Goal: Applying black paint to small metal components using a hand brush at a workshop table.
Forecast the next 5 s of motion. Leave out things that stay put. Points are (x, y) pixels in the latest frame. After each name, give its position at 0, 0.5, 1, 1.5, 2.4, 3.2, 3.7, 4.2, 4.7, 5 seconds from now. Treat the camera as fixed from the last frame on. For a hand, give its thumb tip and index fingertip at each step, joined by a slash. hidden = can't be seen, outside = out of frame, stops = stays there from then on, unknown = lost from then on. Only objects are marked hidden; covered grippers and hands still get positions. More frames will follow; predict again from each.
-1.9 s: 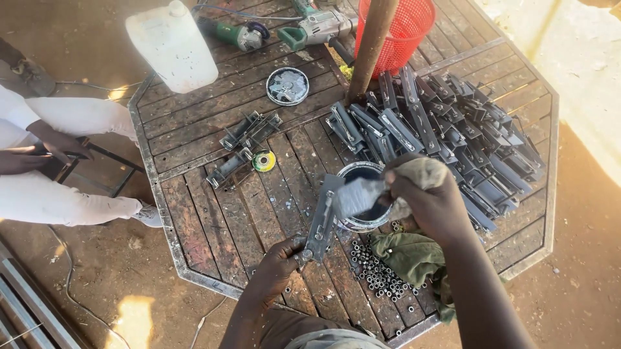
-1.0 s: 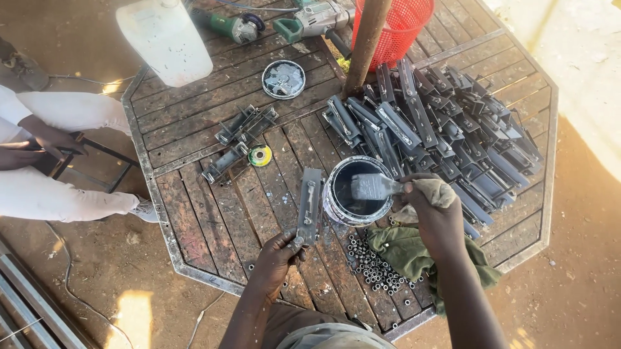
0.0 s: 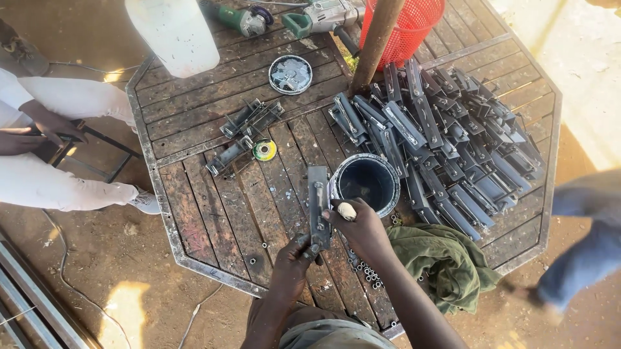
grey metal latch bracket: (318, 207) (334, 209) (341, 217) (333, 229) (277, 196) (244, 185) (248, 188) (249, 190) (281, 180) (304, 182)
flat paint brush: (347, 213) (362, 244) (366, 252) (361, 255) (375, 199) (366, 180) (369, 176) (379, 185) (385, 185) (376, 192)
small beige rag: (346, 210) (360, 211) (369, 216) (360, 220) (400, 187) (372, 166) (385, 166) (413, 185) (412, 211) (402, 217)
left hand: (318, 246)/(324, 242) (317, 254)/(324, 245) (330, 263)/(323, 247) (308, 210)/(306, 190) (261, 193)/(268, 199) (225, 181)/(240, 189) (233, 184)/(245, 196) (233, 190)/(244, 202) (257, 178)/(268, 189) (277, 178)/(286, 187)
right hand: (323, 212)/(330, 204) (334, 218)/(336, 209) (347, 222)/(346, 216) (342, 224)/(341, 223) (376, 181)/(365, 184) (362, 168)/(367, 169) (373, 168)/(378, 170) (398, 182)/(399, 185) (420, 189)/(419, 194) (411, 194)/(404, 199)

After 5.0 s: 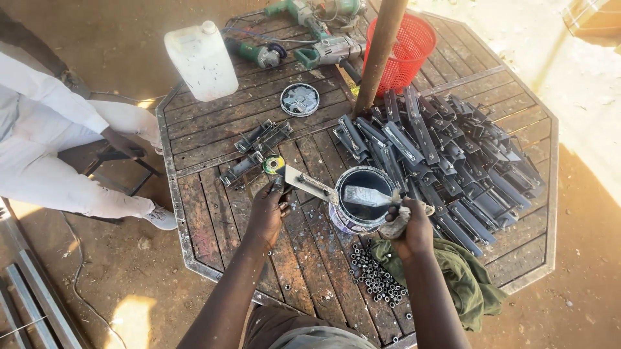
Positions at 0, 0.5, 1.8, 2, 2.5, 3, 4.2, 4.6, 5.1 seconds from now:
grey metal latch bracket: (307, 184) (305, 193) (299, 193) (295, 194) (284, 210) (289, 208) (290, 207) stops
flat paint brush: (374, 198) (371, 199) (354, 203) (366, 209) (358, 225) (346, 238) (348, 227) (357, 227) (357, 225)
small beige rag: (398, 222) (397, 222) (386, 223) (389, 228) (383, 251) (372, 257) (376, 250) (384, 251) (385, 248)
left hand: (282, 180)/(290, 188) (278, 189)/(288, 191) (278, 192)/(288, 199) (271, 197)/(281, 200) (272, 221)/(274, 208) (275, 220)/(277, 204) (275, 214)/(278, 201) (267, 204)/(279, 202) (269, 204)/(283, 203)
right hand: (406, 200)/(400, 205) (404, 201)/(403, 205) (387, 205)/(382, 208) (390, 212)/(385, 211) (367, 244)/(363, 227) (359, 255)/(348, 241) (358, 245)/(354, 233) (366, 246)/(364, 232) (366, 243)/(364, 230)

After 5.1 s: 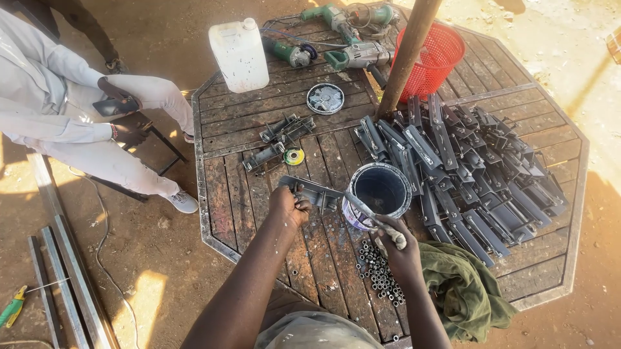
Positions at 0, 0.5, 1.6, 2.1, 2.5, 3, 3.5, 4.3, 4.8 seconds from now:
grey metal latch bracket: (311, 192) (313, 193) (311, 191) (316, 192) (316, 191) (319, 187) (326, 198) (338, 208) (339, 211)
flat paint brush: (370, 213) (354, 218) (385, 204) (376, 200) (387, 203) (389, 210) (371, 208) (395, 202) (410, 218)
small beige rag: (394, 238) (376, 237) (413, 228) (399, 228) (407, 234) (414, 236) (402, 235) (428, 234) (443, 241)
left hand: (287, 188)/(300, 187) (291, 188)/(306, 188) (288, 186)/(303, 186) (292, 187)/(308, 186) (293, 186)/(308, 185) (299, 185)/(311, 196) (309, 195)/(324, 204) (315, 200)/(331, 201) (309, 205)/(329, 203)
right hand: (377, 231)/(376, 218) (361, 233)/(355, 220) (396, 219)/(395, 207) (396, 215)/(396, 204) (406, 218)/(407, 208) (431, 213)/(414, 208) (416, 209)/(399, 205) (443, 208)/(433, 210) (445, 222)/(444, 227)

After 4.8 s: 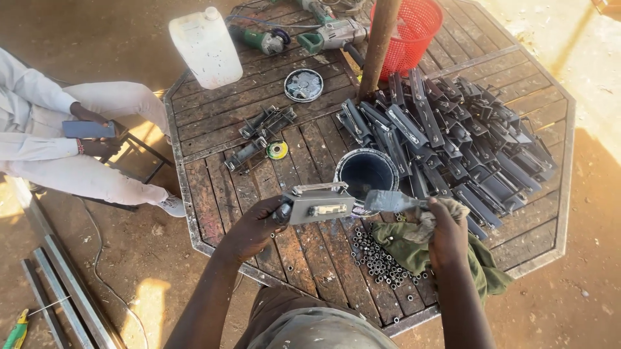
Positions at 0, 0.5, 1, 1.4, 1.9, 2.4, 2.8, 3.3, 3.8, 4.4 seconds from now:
grey metal latch bracket: (319, 205) (310, 189) (308, 184) (326, 186) (319, 192) (332, 216) (337, 222) (343, 230) (330, 209) (333, 213)
flat paint brush: (394, 202) (392, 196) (382, 197) (341, 206) (411, 199) (386, 206) (387, 210) (369, 181) (390, 204) (393, 184)
small beige rag: (429, 222) (426, 225) (421, 226) (392, 230) (465, 221) (439, 220) (442, 215) (411, 175) (439, 193) (433, 190)
left hand: (287, 201)/(309, 197) (275, 190)/(293, 180) (273, 190)/(291, 181) (288, 192)/(305, 182) (297, 202)/(313, 186) (316, 227)/(324, 227) (328, 237)/(324, 239) (318, 255)/(332, 233) (307, 233)/(313, 217) (312, 237)/(315, 219)
right hand: (429, 203)/(429, 208) (433, 208)/(431, 212) (428, 211)/(425, 213) (388, 207)/(382, 206) (439, 214)/(432, 210) (440, 199)/(433, 200) (445, 191)/(436, 193) (399, 160)/(395, 175) (429, 176)/(436, 182) (434, 165)/(443, 176)

